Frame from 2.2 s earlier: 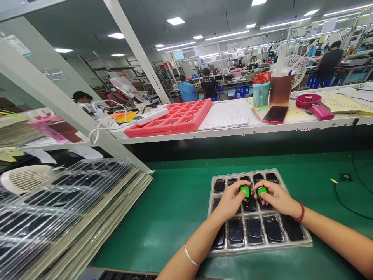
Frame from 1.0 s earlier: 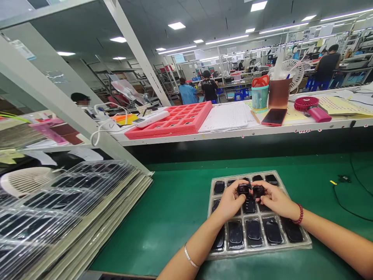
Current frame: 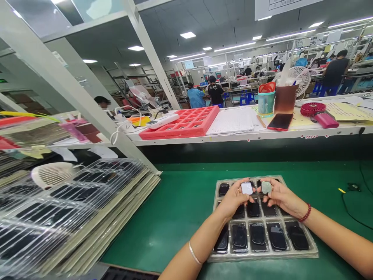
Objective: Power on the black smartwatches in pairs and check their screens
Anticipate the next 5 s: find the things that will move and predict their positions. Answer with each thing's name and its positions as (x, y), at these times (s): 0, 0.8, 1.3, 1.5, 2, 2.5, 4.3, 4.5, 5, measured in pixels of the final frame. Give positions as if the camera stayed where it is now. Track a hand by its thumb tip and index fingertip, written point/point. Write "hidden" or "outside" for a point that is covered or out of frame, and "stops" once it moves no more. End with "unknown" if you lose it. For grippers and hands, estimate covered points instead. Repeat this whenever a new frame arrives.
black smartwatch: (247, 188) (250, 192) (251, 192) (251, 194) (250, 196) (251, 195) (247, 202) (246, 204) (225, 255)
black smartwatch: (265, 187) (266, 194) (266, 194) (266, 195) (267, 196) (267, 197) (286, 229) (281, 212) (326, 246)
left hand: (252, 195)/(250, 180) (255, 198)/(255, 182) (255, 201)/(256, 185) (256, 200)/(256, 185) (255, 196)/(256, 191) (253, 199)/(256, 186) (253, 212)/(252, 194) (252, 214)/(251, 195) outside/(233, 229)
right hand: (267, 192)/(262, 181) (265, 202)/(258, 190) (264, 202)/(258, 191) (264, 202)/(258, 191) (264, 198)/(259, 194) (265, 201)/(259, 193) (296, 236)/(270, 212) (281, 218)/(268, 196) (333, 266)/(291, 205)

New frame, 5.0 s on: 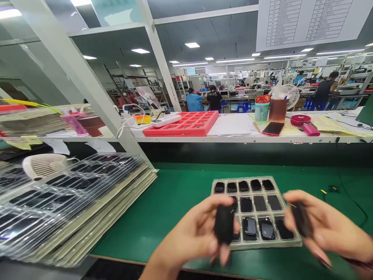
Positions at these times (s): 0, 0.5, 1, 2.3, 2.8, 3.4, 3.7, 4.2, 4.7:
black smartwatch: (224, 223) (230, 193) (239, 184) (245, 186) (244, 186) (244, 188) (244, 186) (242, 185) (262, 204)
black smartwatch: (301, 219) (281, 200) (256, 186) (253, 186) (252, 186) (252, 187) (253, 185) (254, 185) (276, 201)
left hand: (219, 257)/(231, 208) (229, 218)/(235, 182) (244, 189)/(244, 181) (247, 190)/(248, 181) (247, 190)/(246, 182) (248, 191)/(246, 183) (246, 188)/(246, 181) (245, 193)/(246, 181) (265, 194)/(264, 196)
right hand: (304, 230)/(278, 193) (285, 204)/(266, 183) (255, 189)/(249, 182) (254, 189)/(249, 181) (253, 190)/(248, 182) (253, 191)/(248, 183) (254, 187)/(249, 180) (254, 190)/(249, 182) (276, 196)/(272, 193)

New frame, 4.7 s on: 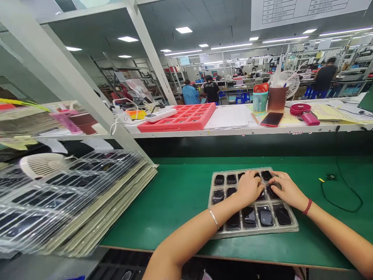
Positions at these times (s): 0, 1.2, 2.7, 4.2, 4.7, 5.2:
black smartwatch: (233, 220) (253, 170) (253, 175) (254, 178) stops
left hand: (264, 185)/(263, 186) (242, 173)/(242, 165) (241, 182)/(243, 171) (243, 180)/(245, 176) (244, 181)/(245, 175) (240, 183)/(244, 173)
right hand: (274, 186)/(270, 183) (256, 171)/(252, 162) (252, 180)/(247, 170) (250, 179)/(248, 175) (251, 182)/(247, 175) (251, 183)/(247, 175)

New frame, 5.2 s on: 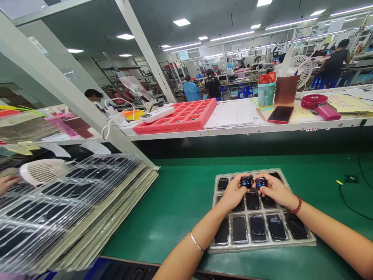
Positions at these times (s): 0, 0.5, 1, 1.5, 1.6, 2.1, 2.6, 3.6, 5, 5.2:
left hand: (247, 189)/(251, 177) (245, 179)/(251, 180) (249, 188)/(250, 175) (249, 186)/(253, 179) (250, 186)/(253, 180) (249, 187)/(253, 180) (249, 190)/(250, 178) (248, 187)/(249, 177) stops
right hand: (259, 190)/(255, 181) (261, 180)/(254, 181) (260, 186)/(255, 177) (259, 184)/(254, 180) (259, 184)/(254, 180) (259, 184)/(253, 181) (261, 185)/(255, 176) (260, 189)/(253, 179) stops

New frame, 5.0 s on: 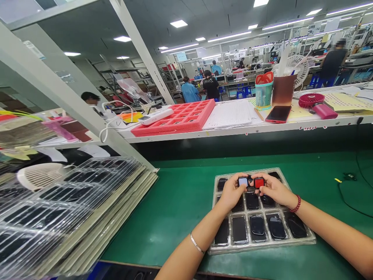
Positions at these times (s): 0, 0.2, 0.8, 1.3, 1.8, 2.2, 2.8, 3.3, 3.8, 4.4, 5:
left hand: (247, 186)/(248, 176) (245, 188)/(248, 175) (246, 188)/(248, 175) (247, 188)/(248, 175) (246, 187)/(247, 174) (247, 186)/(249, 177) (249, 182)/(249, 181) (245, 178)/(249, 176) (248, 186)/(250, 175) (248, 186)/(249, 175) (247, 182)/(249, 176)
right hand: (259, 190)/(252, 178) (259, 187)/(252, 178) (259, 189)/(251, 178) (260, 192)/(251, 179) (259, 189)/(251, 179) (259, 188)/(251, 180) (259, 184)/(253, 183) (258, 186)/(256, 186) (258, 188)/(255, 181) (259, 188)/(254, 179) (259, 187)/(255, 183)

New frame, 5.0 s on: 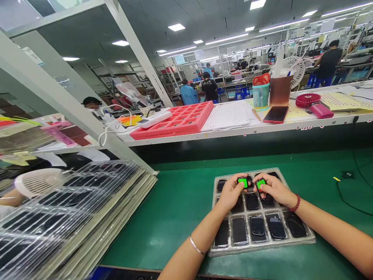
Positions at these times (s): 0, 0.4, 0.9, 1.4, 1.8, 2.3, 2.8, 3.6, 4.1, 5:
black smartwatch: (242, 183) (244, 182) (244, 181) (243, 181) (242, 181) (239, 173) (235, 172) (246, 182) stops
black smartwatch: (261, 185) (261, 184) (260, 181) (260, 181) (259, 180) (262, 179) (262, 171) (260, 181) stops
left hand: (245, 183)/(248, 176) (244, 184)/(248, 174) (247, 187)/(247, 175) (247, 189)/(248, 178) (246, 189)/(246, 175) (238, 174)/(242, 171) (229, 169)/(243, 172) (250, 189)/(250, 176) stops
right hand: (258, 187)/(254, 183) (258, 191)/(254, 182) (259, 190)/(253, 178) (260, 187)/(252, 176) (260, 189)/(252, 174) (262, 175)/(256, 171) (266, 167)/(254, 175) (258, 189)/(253, 176) (257, 188)/(254, 179) (259, 188)/(254, 179)

